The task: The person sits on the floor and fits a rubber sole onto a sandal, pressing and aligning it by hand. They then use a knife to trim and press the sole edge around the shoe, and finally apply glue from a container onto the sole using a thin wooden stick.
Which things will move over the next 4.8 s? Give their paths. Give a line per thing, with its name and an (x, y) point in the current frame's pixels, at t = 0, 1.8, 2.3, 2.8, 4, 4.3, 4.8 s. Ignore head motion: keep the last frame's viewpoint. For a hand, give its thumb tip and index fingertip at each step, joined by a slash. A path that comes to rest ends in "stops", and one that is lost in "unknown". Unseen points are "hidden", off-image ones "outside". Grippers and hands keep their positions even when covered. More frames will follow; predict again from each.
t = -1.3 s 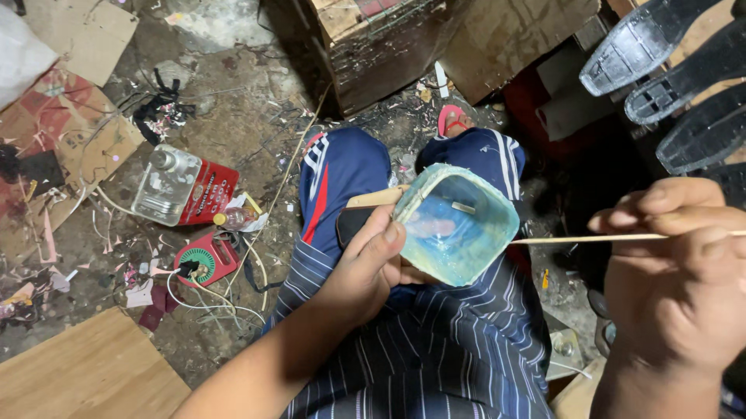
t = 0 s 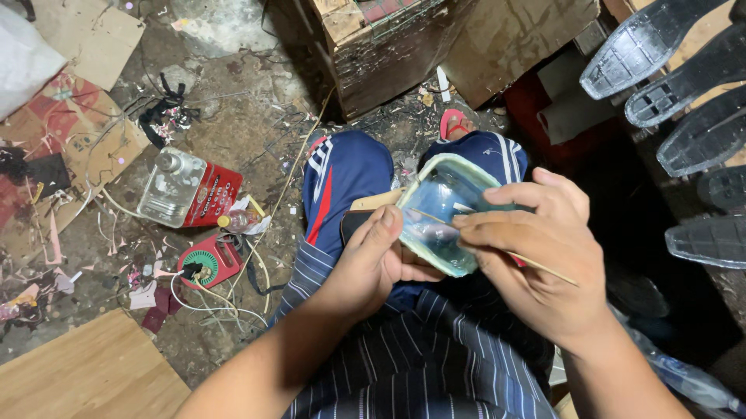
thin wooden stick: (499, 249) hidden hidden hidden (406, 145) (516, 101) (724, 81)
red metal tin can: (190, 191) (190, 191) (170, 190) (169, 153) (297, 102) (307, 103) (319, 118)
round metal screw cap: (167, 162) (167, 162) (153, 164) (172, 116) (399, 128) (501, 89) (698, 49)
left hand: (388, 210)/(431, 212) (202, 183)/(148, 169) (144, 173)/(144, 180) (135, 121)/(143, 129) (369, 123)/(381, 103) (373, 142)/(348, 92) (405, 200)/(374, 129)

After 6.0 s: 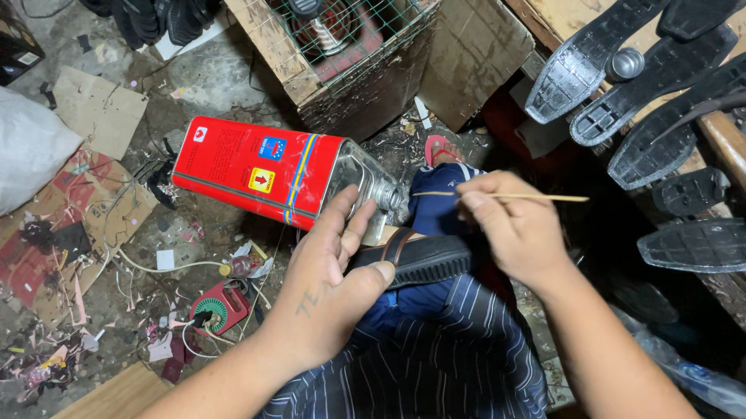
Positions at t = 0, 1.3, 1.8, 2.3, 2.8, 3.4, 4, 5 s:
thin wooden stick: (501, 196) (475, 178) (467, 181) (481, 184) (361, 133) (532, 92) (571, 205) (599, 145)
red metal tin can: (286, 175) (282, 178) (229, 157) (202, 209) (194, 245) (202, 245) stops
black shoe with brown strap on a last: (410, 256) (410, 256) (410, 256) (410, 256) (410, 256) (406, 255) (430, 274) (398, 287)
left hand: (381, 272)/(355, 192) (319, 251)/(312, 182) (92, 130)/(121, 138) (138, 173)/(158, 179) (138, 216)/(148, 219) (360, 295)/(342, 228) (379, 313)/(404, 266) (337, 321)/(394, 283)
right hand: (476, 193)/(464, 191) (445, 178)/(437, 184) (475, 162)/(464, 184) (489, 178)/(477, 190) (349, 136)/(350, 141) (554, 80)/(538, 104) (581, 207)/(566, 211) (597, 114)/(582, 98)

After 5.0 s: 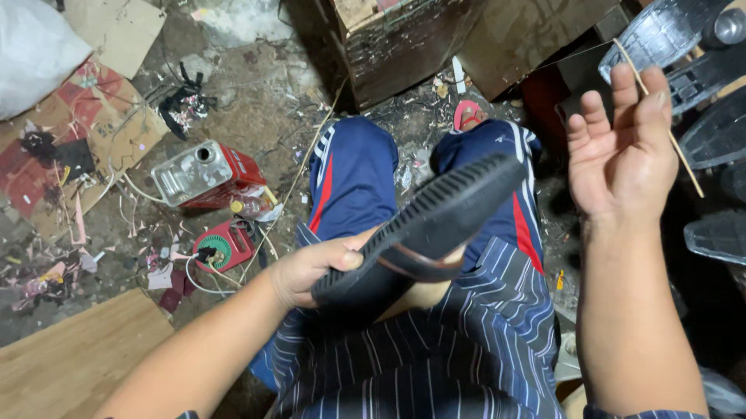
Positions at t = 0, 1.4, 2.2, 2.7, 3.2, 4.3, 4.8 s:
thin wooden stick: (659, 118) (598, 190) (574, 217) (559, 228) (547, 241) (535, 262) (533, 269)
black shoe with brown strap on a last: (417, 239) (463, 230) stops
left hand: (356, 259)/(413, 235) (465, 253)/(465, 224) (441, 231)/(444, 209) (441, 237)/(442, 210) (439, 233)/(442, 214) stops
right hand: (668, 81)/(652, 63) (525, 188)/(518, 182) (500, 236)/(509, 222) (488, 239)/(490, 231) (482, 245)/(480, 239) (480, 251)/(477, 243) (471, 249)/(485, 246)

